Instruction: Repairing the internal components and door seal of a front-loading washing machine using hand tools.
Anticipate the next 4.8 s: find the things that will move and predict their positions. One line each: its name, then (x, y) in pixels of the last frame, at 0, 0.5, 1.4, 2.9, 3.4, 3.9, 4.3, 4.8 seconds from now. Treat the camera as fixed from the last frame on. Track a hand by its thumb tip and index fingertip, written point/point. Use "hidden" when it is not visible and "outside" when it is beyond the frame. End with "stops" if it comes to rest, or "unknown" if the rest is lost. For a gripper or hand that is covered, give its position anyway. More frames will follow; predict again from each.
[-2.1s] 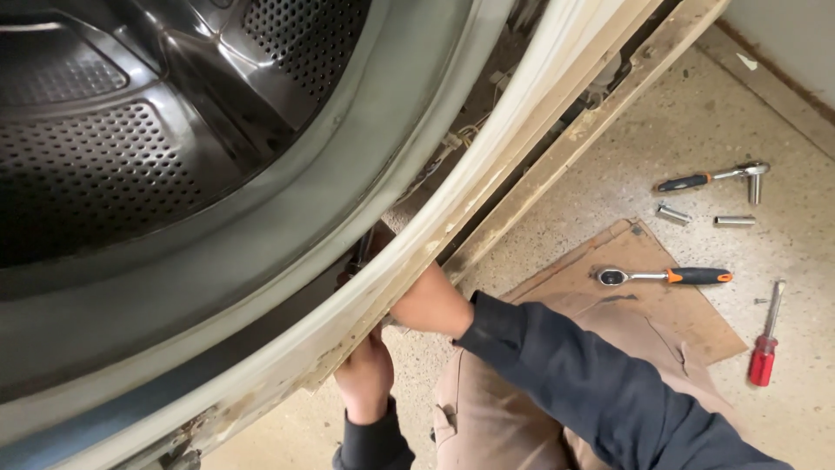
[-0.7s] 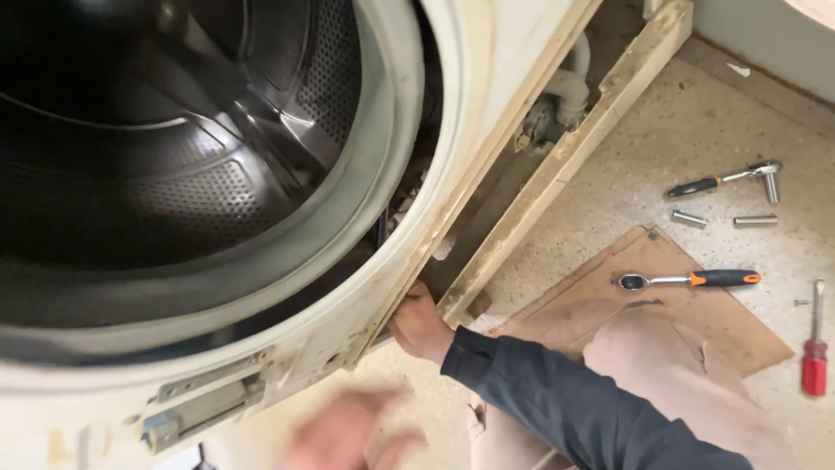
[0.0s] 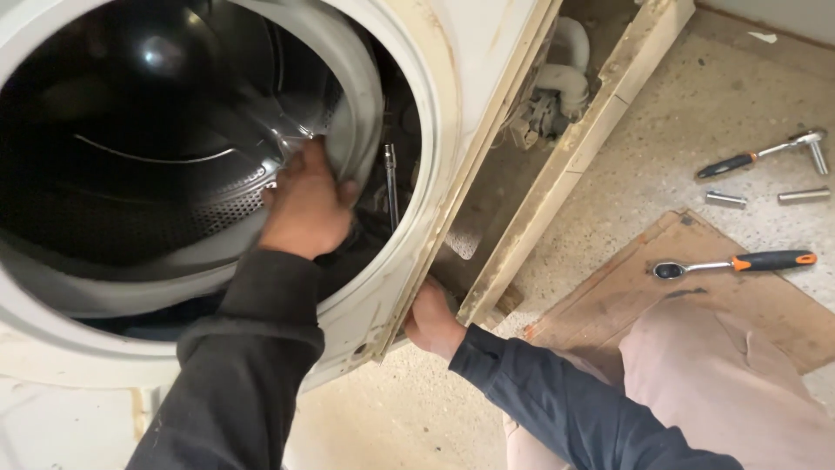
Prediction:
ratchet wrench with long steel extension: (393, 193) (390, 197) (382, 207) hidden hidden hidden hidden hidden
grey rubber door seal: (346, 163) (342, 175) (343, 183) (393, 92) (408, 81) hidden hidden hidden
left hand: (352, 186)/(313, 141) (366, 193)/(347, 163) (359, 204)/(345, 173) (363, 203)/(346, 190) (384, 194)/(366, 183) (383, 206)/(372, 176) (486, 427)/(503, 428) unknown
right hand: (408, 269)/(389, 265) (402, 265)/(378, 273) (393, 271)/(373, 280) unknown

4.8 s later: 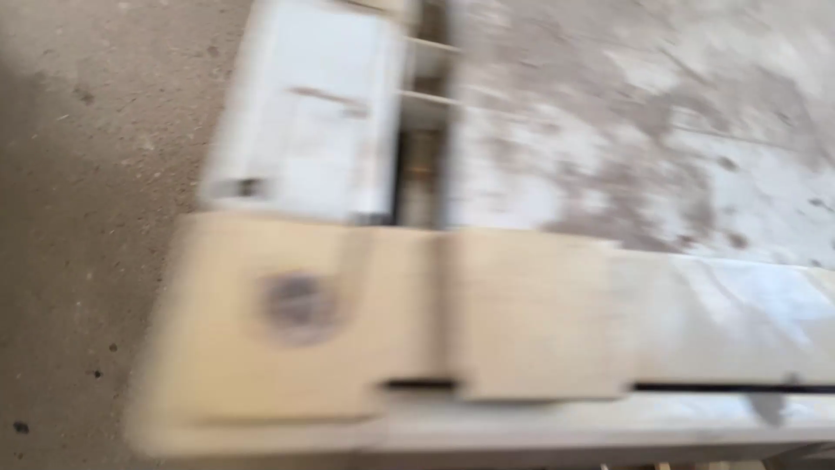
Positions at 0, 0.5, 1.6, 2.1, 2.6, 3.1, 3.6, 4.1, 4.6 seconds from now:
ratchet wrench with long steel extension: hidden hidden hidden hidden hidden hidden (454, 320) (440, 321) (432, 322)
right hand: (449, 365)/(422, 350) (472, 437)/(448, 413) (469, 344)/(447, 330) (447, 336)/(426, 319) (431, 349)/(439, 338) (454, 337)/(458, 330) (443, 353)/(447, 348) (450, 360)/(459, 356) (441, 355)/(455, 350)

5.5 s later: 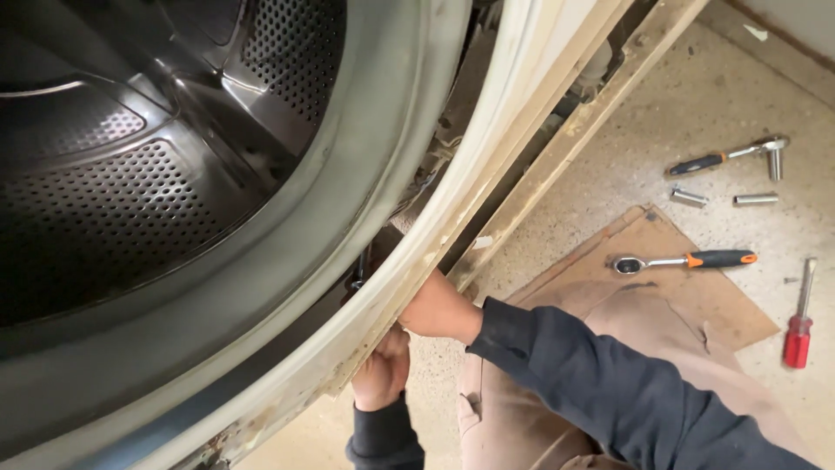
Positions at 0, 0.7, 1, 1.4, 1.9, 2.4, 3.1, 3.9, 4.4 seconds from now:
ratchet wrench with long steel extension: (361, 272) (357, 270) (358, 264) (357, 260) (358, 253) (352, 261) (363, 258) (358, 258) (367, 271)
left hand: (356, 324)/(372, 307) (354, 327)/(377, 328) (367, 322)/(358, 301) (364, 326)/(360, 302) (344, 328)/(373, 313) (356, 329)/(342, 318) (344, 327)/(370, 309) (346, 326)/(366, 320) (348, 330)/(378, 314)
right hand: (379, 296)/(374, 290) (371, 300)/(367, 288) (365, 306)/(364, 291) (368, 301)/(364, 290) (373, 296)/(363, 285) (372, 308)/(359, 296) (366, 301)/(365, 287) (371, 299)/(363, 287) (374, 296)/(379, 286)

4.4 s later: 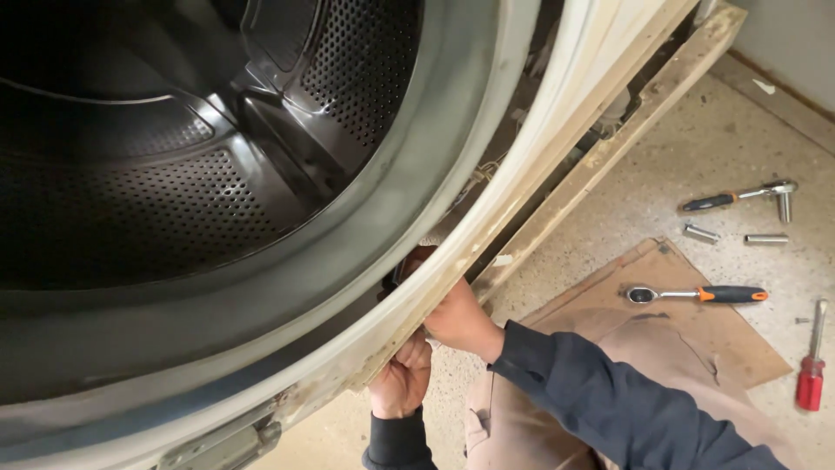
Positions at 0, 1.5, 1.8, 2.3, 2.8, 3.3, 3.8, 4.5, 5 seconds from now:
left hand: (373, 331)/(403, 318) (389, 332)/(412, 344) (400, 336)/(394, 323) (377, 325)/(395, 326) (386, 323)/(398, 339) (364, 328)/(399, 322) (383, 323)/(403, 320) (365, 327)/(388, 317) (378, 327)/(395, 324)
right hand: (402, 300)/(407, 291) (401, 305)/(398, 265) (402, 299)/(395, 254) (402, 292)/(403, 279) (393, 303)/(396, 289) (398, 300)/(398, 270) (394, 304)/(399, 298) (398, 305)/(392, 295) (388, 316)/(389, 310)

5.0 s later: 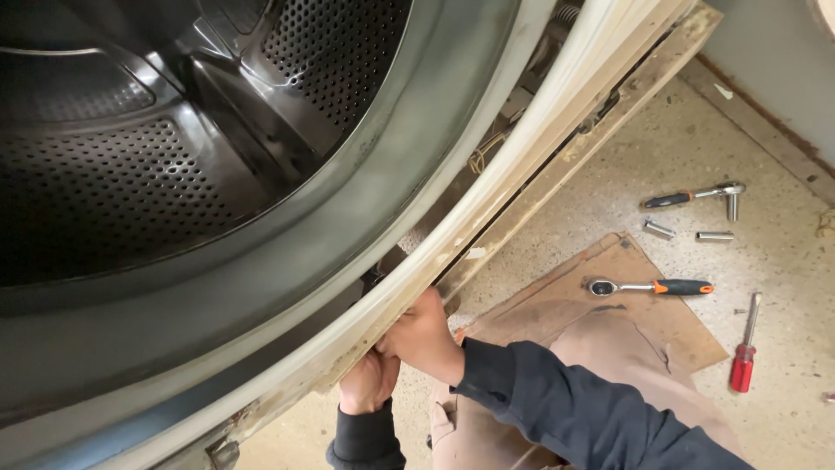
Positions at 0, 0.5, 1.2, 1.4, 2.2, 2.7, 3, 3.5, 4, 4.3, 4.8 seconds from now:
ratchet wrench with long steel extension: (374, 277) (368, 282) (383, 280) (383, 285) (385, 290) (376, 290) (372, 285) (376, 284) (374, 288) (365, 297) (365, 284)
left hand: (354, 325)/(372, 322) (365, 330)/(348, 312) (355, 325)/(374, 329) (380, 331)/(389, 324) (363, 326)/(385, 327) (367, 338)/(368, 320) (364, 336)/(378, 320) (359, 325)/(382, 320) (374, 338)/(381, 330) (368, 338)/(360, 321) (344, 327)/(362, 320)
right hand: (368, 315)/(370, 309) (377, 312)/(366, 306) (382, 308)/(379, 299) (388, 306)/(380, 294) (390, 312)/(385, 302) (377, 313)/(379, 303) (378, 315)/(373, 301) (373, 313)/(379, 302) (368, 317)/(373, 306) (373, 322)/(370, 315) (373, 303)/(372, 293)

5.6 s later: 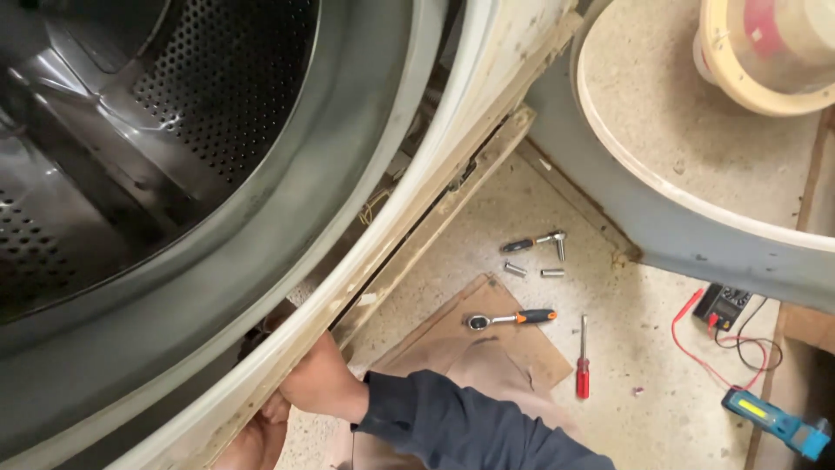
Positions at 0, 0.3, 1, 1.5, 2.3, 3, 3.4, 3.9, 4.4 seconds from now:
ratchet wrench with long steel extension: (262, 328) (254, 335) (268, 329) (260, 329) (274, 337) (270, 342) (261, 341) (249, 332) (241, 310)
left hand: (230, 377)/(246, 361) (257, 379)/(243, 366) (231, 383)/(261, 365) (252, 375)/(232, 369) (245, 395)/(268, 381) (252, 393)/(269, 381) (261, 396)/(272, 386) (236, 392)/(262, 383) (241, 396)/(255, 375)
right hand: (260, 360)/(262, 348) (265, 358)/(251, 344) (255, 354)/(257, 334) (281, 355)/(261, 354) (263, 361)/(263, 345) (266, 371)/(265, 364) stops

